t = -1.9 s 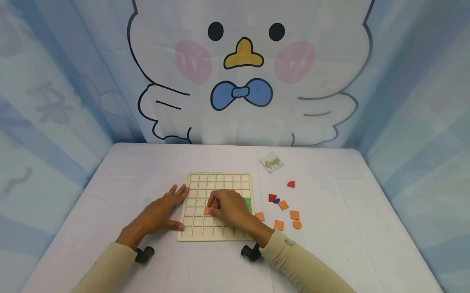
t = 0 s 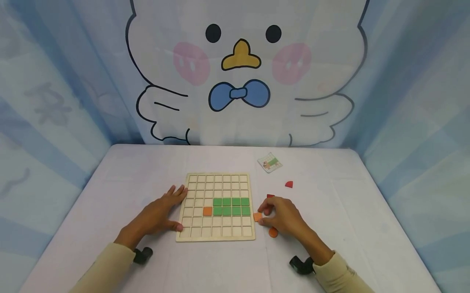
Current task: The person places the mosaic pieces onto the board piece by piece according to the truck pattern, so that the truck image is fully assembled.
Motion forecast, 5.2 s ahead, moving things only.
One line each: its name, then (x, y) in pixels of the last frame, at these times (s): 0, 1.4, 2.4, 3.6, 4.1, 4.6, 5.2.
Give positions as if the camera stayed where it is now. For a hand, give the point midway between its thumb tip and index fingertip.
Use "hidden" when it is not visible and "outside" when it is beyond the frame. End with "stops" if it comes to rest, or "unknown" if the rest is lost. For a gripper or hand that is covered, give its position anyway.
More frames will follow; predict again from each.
orange square tile: (258, 216) (223, 202) (207, 202) stops
orange square tile: (281, 205) (281, 205) (281, 205) hidden hidden (280, 204) (269, 205)
right hand: (261, 217) (226, 200) (210, 201) (251, 194) (276, 198) (281, 202) (273, 202)

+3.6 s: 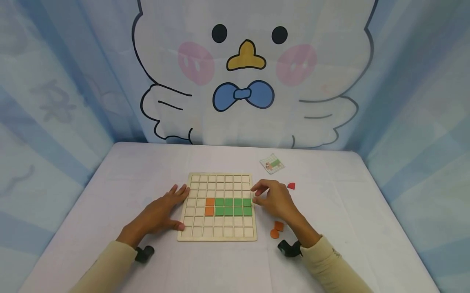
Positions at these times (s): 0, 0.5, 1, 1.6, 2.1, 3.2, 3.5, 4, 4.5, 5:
orange square tile: hidden hidden (282, 206) (272, 206) (252, 202) (220, 193) (214, 192) (211, 193) stops
right hand: (253, 195) (278, 199) (283, 203) (275, 203) (253, 201) (224, 191) (218, 190) (214, 191) (214, 191) (229, 189)

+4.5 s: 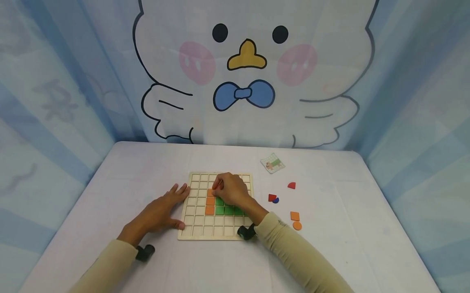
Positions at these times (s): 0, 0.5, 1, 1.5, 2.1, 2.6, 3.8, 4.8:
red quarter-circle tile: (272, 197) (272, 197) (271, 197) (271, 197) (267, 199) (254, 190) (214, 193) (201, 193)
right hand: (214, 191) (230, 188) (253, 190) (270, 193) (269, 196) (254, 190) (214, 191) (204, 190)

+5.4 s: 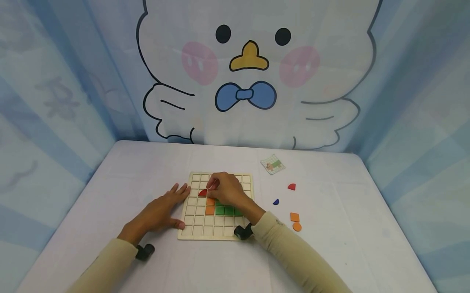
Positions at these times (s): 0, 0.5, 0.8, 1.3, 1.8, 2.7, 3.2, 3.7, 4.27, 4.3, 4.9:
red quarter-circle tile: (292, 187) (292, 187) (292, 187) hidden hidden (281, 187) (263, 187) (244, 191) (222, 195) (221, 195) (200, 198)
right hand: (209, 191) (229, 187) (244, 185) (269, 181) (289, 181) (284, 184) (267, 184) (247, 188) (225, 192) (223, 192) (203, 195)

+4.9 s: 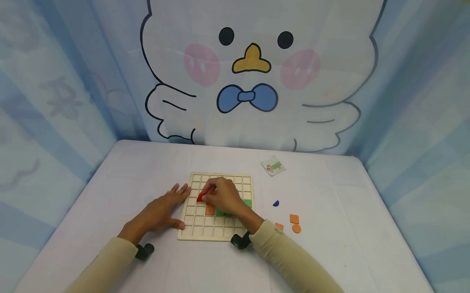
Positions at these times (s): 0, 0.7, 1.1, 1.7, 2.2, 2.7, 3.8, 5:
blue semicircle tile: (276, 203) (276, 203) (276, 203) (276, 203) hidden hidden (264, 200) (214, 202)
right hand: (204, 196) (197, 198) (197, 199) (214, 197) (241, 197) (270, 198) (264, 200) (217, 202)

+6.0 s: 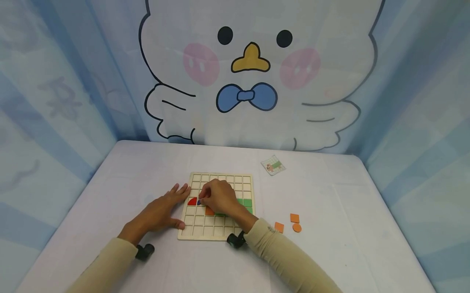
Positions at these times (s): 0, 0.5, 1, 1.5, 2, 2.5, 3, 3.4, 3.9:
right hand: (202, 200) (201, 201) (201, 200) (213, 199) (239, 198) (261, 206) (275, 217) (280, 225) (276, 225)

